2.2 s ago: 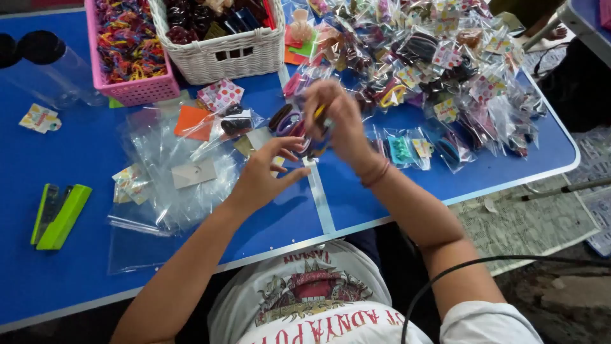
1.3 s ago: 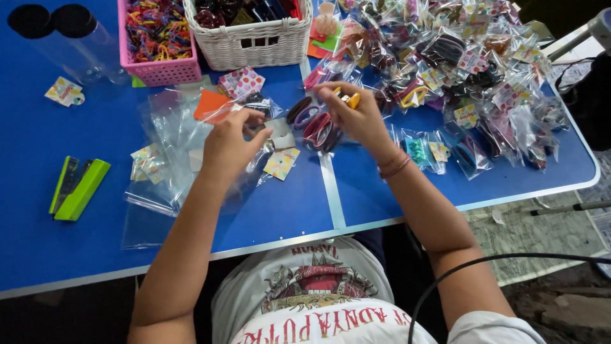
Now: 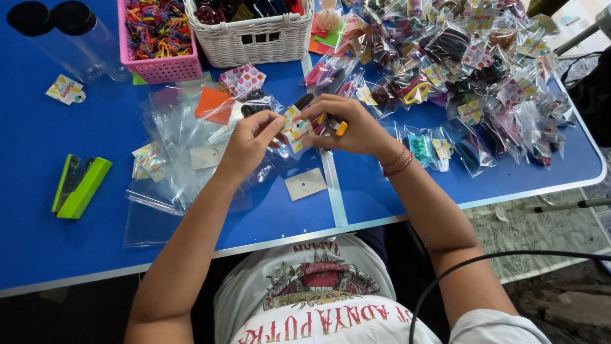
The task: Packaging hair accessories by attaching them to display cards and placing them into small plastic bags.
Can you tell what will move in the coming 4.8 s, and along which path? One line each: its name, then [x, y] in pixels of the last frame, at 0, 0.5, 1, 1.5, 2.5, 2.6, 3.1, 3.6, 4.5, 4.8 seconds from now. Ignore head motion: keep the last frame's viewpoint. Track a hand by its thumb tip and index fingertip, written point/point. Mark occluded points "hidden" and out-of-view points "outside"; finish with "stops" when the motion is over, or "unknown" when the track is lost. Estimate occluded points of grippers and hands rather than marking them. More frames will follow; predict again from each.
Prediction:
small yellow stapler: [335, 125] [340, 117] [376, 93] [366, 98] [347, 111] [347, 111] [353, 107] [351, 107] [353, 110] [350, 113]
yellow patterned display card: [296, 128] [307, 119] [281, 104] [274, 98] [288, 109] [288, 109] [282, 102] [281, 104] [280, 101] [290, 110]
bag of red and black hair ties: [320, 129] [320, 129] [330, 129] [318, 135] [293, 147] [293, 147] [300, 147] stops
left hand: [284, 119]/[290, 129] [304, 132]/[301, 123] [271, 111]/[283, 108] [268, 112]/[283, 107] [299, 128]/[296, 118] [294, 121]/[295, 116] [287, 117]/[291, 112] [287, 121]/[290, 114] [279, 122]/[291, 115] [295, 125]/[297, 124]
right hand: [304, 142]/[298, 119] [307, 130]/[312, 118] [353, 107]/[366, 94] [338, 119]/[335, 103] [314, 127]/[315, 112] [315, 127]/[315, 115] [323, 113]/[320, 106] [318, 116]/[316, 109] [324, 117]/[321, 113] [323, 117]/[316, 114]

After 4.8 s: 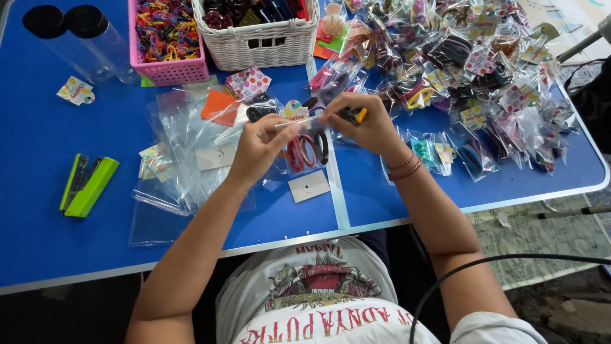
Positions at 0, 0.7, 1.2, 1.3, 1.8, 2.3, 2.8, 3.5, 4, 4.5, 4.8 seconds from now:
small yellow stapler: [353, 116] [351, 112] [363, 105] [363, 106] [349, 120] [352, 121] [351, 121] [350, 122] [340, 134] hidden hidden
yellow patterned display card: [295, 113] [302, 121] [321, 106] [321, 107] [312, 123] [319, 129] [320, 128] [320, 130] [322, 141] [319, 149] [317, 151]
bag of red and black hair ties: [305, 151] [308, 156] [305, 152] [305, 152] [305, 156] [308, 162] [309, 160] [308, 163] [309, 174] [311, 178] [312, 181]
left hand: [299, 128]/[301, 126] [306, 138]/[307, 129] [303, 134]/[304, 125] [303, 134]/[304, 125] [305, 136]/[303, 126] [307, 140]/[305, 129] [304, 130]/[306, 126] [309, 141]/[309, 129] [312, 149]/[312, 143] [320, 155]/[316, 149] [321, 158]/[316, 151]
right hand: [327, 119]/[320, 116] [318, 119]/[315, 109] [328, 108]/[329, 98] [331, 109]/[332, 100] [320, 132]/[319, 119] [328, 139]/[325, 125] [328, 138]/[324, 122] [327, 140]/[324, 123] [336, 105]/[307, 125] [312, 125]/[315, 149] [311, 127]/[321, 151]

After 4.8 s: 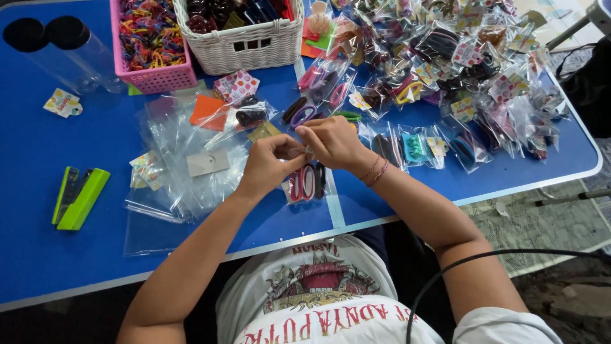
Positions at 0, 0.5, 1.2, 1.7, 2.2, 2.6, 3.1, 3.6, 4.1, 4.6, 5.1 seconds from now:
yellow patterned display card: [308, 152] [313, 141] [306, 131] hidden hidden hidden hidden hidden hidden hidden hidden
bag of red and black hair ties: [305, 182] [307, 172] [305, 161] [431, 25] [463, 29] stops
bag of brown and pink hair ties: [384, 150] [384, 150] [384, 150] [384, 150] [384, 150] [384, 150] [384, 150] [364, 165] [355, 168] stops
bag of teal clips: [413, 147] [413, 147] [413, 147] [413, 147] [413, 147] [413, 147] [413, 147] [378, 152] [365, 160] stops
bunch of bagged hair ties: [489, 135] [489, 135] [489, 135] [489, 135] [489, 135] [489, 135] [490, 135] [422, 143] stops
bag of bright pink hair ties: hidden hidden hidden hidden hidden hidden hidden [477, 118] [477, 118] [475, 116] [469, 145]
bag of green and blue hair ties: [349, 118] [349, 118] [349, 118] [349, 118] [349, 118] [349, 118] [349, 118] [341, 127] [333, 125] stops
left hand: [313, 158]/[308, 151] [306, 153]/[302, 144] [299, 141]/[294, 134] [289, 131]/[287, 120] [282, 130]/[284, 123] stops
right hand: [300, 128]/[312, 151] [309, 108]/[308, 137] [317, 130]/[318, 135] [461, 15]/[458, 20] [528, 121]/[550, 122] [473, 141]/[530, 114] [482, 134]/[492, 129] [404, 145]/[415, 135] [471, 133]/[494, 120] [458, 110]/[510, 98] [459, 148]/[484, 144]

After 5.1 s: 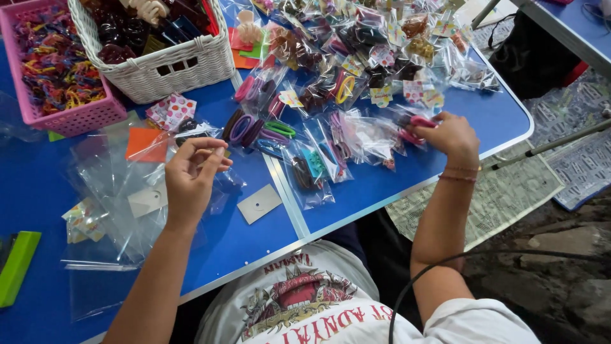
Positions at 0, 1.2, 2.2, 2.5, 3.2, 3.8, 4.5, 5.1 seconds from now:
small yellow stapler: hidden [259, 209] [342, 170] [342, 167] [276, 134] [279, 129] [273, 144] [276, 138]
bag of brown and pink hair ties: [305, 175] [305, 175] [301, 175] [275, 178] [237, 176] [237, 174] [231, 181] [242, 187]
bag of bright pink hair ties: [416, 129] [401, 138] stops
left hand: [220, 148]/[223, 143] [276, 202]/[271, 185] [292, 172]/[281, 146] [261, 178]/[262, 156] [236, 164]/[233, 149] [250, 177]/[243, 153] [247, 173]/[243, 160] [241, 165]/[239, 156]
right hand: [408, 134]/[429, 126] [220, 244]/[228, 158] [331, 172]/[325, 161] [332, 172]/[324, 160] [246, 155]/[245, 147] [245, 146]/[248, 136] [248, 164]/[246, 158] [249, 159]/[248, 148]

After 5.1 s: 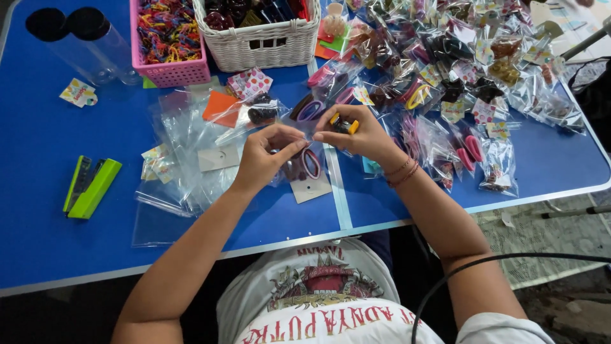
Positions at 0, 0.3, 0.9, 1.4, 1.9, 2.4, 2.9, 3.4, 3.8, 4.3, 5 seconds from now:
small yellow stapler: [345, 124] [350, 119] [350, 123] [349, 121] [350, 122] [348, 124] [349, 123] [327, 173] [338, 152] [344, 138] [344, 136]
patterned display card with grey back: [310, 187] [310, 187] [310, 187] [310, 187] [310, 187] [310, 187] [310, 187] [308, 189] [312, 171] [308, 149] [299, 125]
bag of brown and pink hair ties: [303, 162] [305, 158] [309, 166] [308, 167] [312, 162] [311, 159] [307, 159] [263, 136] [269, 149] [287, 178] [288, 163]
left hand: [305, 142]/[305, 133] [298, 132]/[304, 127] [295, 133]/[302, 126] [298, 138]/[308, 140] [285, 138]/[306, 136] [304, 146]/[307, 132] [297, 138]/[302, 128] [241, 110]/[251, 106] [258, 124]/[272, 121] [288, 144]/[302, 159] [303, 141]/[297, 135]
right hand: [315, 137]/[316, 128] [317, 128]/[323, 117] [319, 132]/[318, 125] [325, 131]/[316, 113] [321, 140]/[319, 120] [322, 141]/[318, 119] [320, 138]/[320, 120] [316, 201]/[309, 177] [309, 179]/[309, 164] [316, 152]/[313, 152] [311, 147]/[314, 112]

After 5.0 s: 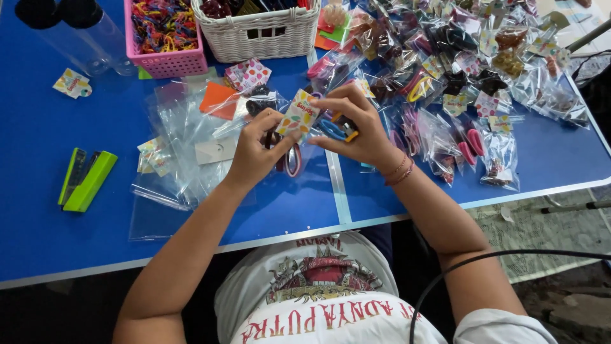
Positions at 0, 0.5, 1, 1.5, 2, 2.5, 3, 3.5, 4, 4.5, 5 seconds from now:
small yellow stapler: [344, 128] [340, 132] [355, 124] [351, 138] [367, 101] [343, 115] [349, 112] [346, 114] [344, 115] [344, 117] [342, 120]
patterned display card with grey back: [298, 117] [301, 129] [308, 130] [315, 162] [330, 106] [311, 125] [316, 119] [314, 121] [311, 124] [315, 125] [313, 130]
bag of brown and pink hair ties: [286, 156] [291, 156] [289, 165] [289, 181] [296, 155] [300, 151] [305, 152] [306, 154] [304, 154] [308, 156] [305, 161]
left hand: [302, 133]/[295, 127] [307, 135]/[305, 132] [299, 131]/[301, 142] [308, 156]/[308, 167] [294, 130]/[305, 117] [301, 132]/[301, 116] [295, 127]/[301, 120] [294, 127]/[298, 121] [293, 125]/[295, 118] [303, 132]/[303, 120] [298, 131]/[302, 129]
right hand: [310, 139]/[313, 103] [307, 138]/[303, 118] [324, 126]/[317, 118] [323, 158]/[312, 142] [337, 102]/[338, 95] [314, 122]/[317, 112] [320, 117]/[324, 106] [319, 118]/[322, 108] [313, 128]/[316, 108] [317, 130]/[317, 106] [316, 136]/[315, 113]

